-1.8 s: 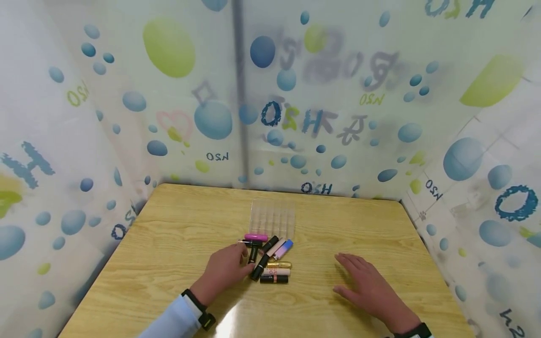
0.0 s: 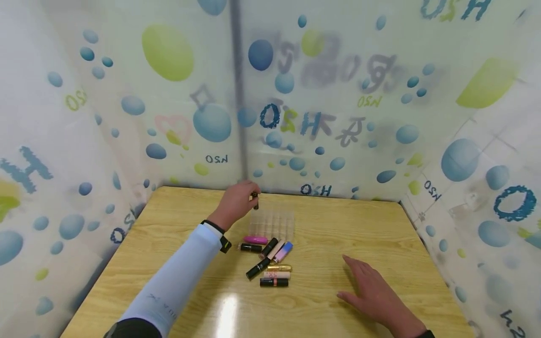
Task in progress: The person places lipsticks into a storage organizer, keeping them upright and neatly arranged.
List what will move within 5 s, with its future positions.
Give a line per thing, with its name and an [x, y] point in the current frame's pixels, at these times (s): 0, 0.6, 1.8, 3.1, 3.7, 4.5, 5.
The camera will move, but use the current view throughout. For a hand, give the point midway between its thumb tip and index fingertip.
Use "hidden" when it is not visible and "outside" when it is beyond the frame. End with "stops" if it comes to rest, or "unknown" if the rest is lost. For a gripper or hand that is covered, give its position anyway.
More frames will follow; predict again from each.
black lipstick with pink band: [274, 282] [274, 282] [274, 282] [275, 286] [285, 262] [270, 204] [263, 202]
left hand: [254, 198] [255, 202] [204, 236] [205, 237] [203, 237] [209, 235] [210, 234]
right hand: [335, 275] [336, 274] [330, 275] [278, 288] [280, 255] [265, 198] [257, 198]

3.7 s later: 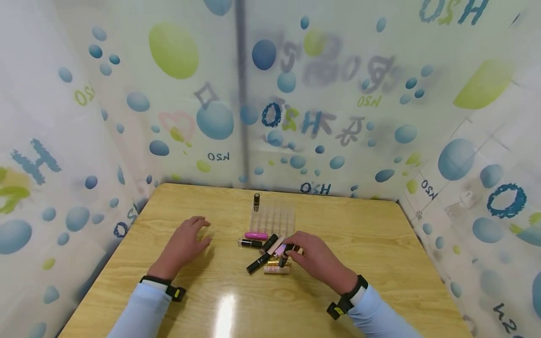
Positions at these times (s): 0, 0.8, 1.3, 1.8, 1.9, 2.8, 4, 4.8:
black lipstick with pink band: [286, 256] [270, 200] [264, 199] stops
left hand: [205, 232] [210, 230] [211, 229] [212, 230] [211, 230] [209, 230] [224, 240] [239, 245]
right hand: [280, 250] [266, 195] [259, 195] [257, 198] [257, 198] [303, 217] [320, 243] [324, 246]

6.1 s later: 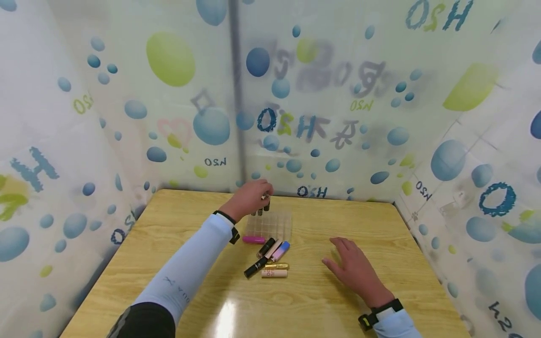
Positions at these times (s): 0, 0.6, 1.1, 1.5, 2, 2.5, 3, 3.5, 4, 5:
square black lipstick: [255, 268] [255, 268] [255, 268] [255, 268] [255, 268] [255, 268] [255, 268] [261, 260] [257, 255] [272, 201]
left hand: [267, 199] [266, 202] [240, 211] [207, 235] [204, 241] [229, 246] [249, 259] [257, 263] [256, 257] [271, 199]

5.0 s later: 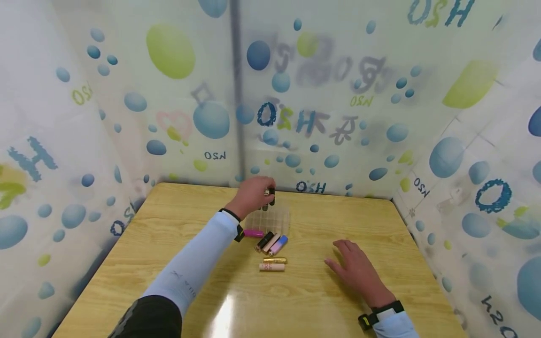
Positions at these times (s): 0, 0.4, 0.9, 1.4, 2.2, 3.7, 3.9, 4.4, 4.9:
pale pink lipstick: [272, 268] [272, 268] [272, 268] [272, 268] [272, 268] [284, 242] [287, 211] [279, 197] [278, 201]
left hand: [270, 194] [270, 197] [264, 196] [211, 219] [188, 225] stops
right hand: [325, 253] [323, 253] [323, 253] [323, 253] [311, 256] [281, 235] [284, 206] [274, 194] [272, 198]

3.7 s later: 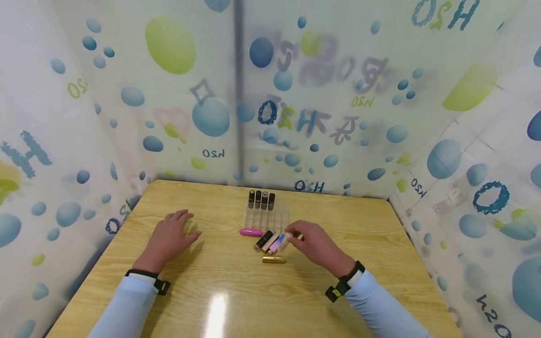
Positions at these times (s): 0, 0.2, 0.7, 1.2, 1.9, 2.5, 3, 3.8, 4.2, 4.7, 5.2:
pale pink lipstick: [285, 241] [288, 211] [279, 197] [278, 200] stops
gold lipstick: [274, 259] [274, 259] [274, 259] [274, 259] [274, 259] [274, 259] [274, 259] [273, 262] [278, 257] [292, 220] [285, 196]
right hand: [282, 235] [285, 206] [274, 193] [272, 197] [283, 197] [310, 230] [306, 239] [275, 263] [276, 255] [285, 217] [281, 193]

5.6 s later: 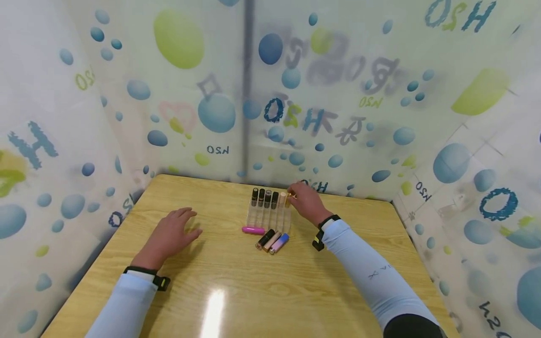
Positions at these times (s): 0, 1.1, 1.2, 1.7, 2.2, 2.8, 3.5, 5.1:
left hand: [193, 223] [194, 222] [195, 223] [197, 223] [222, 222] [243, 224] [236, 228] unknown
right hand: [283, 196] [290, 201] [295, 206] [318, 236] [321, 238] [323, 240] [325, 241] [328, 245]

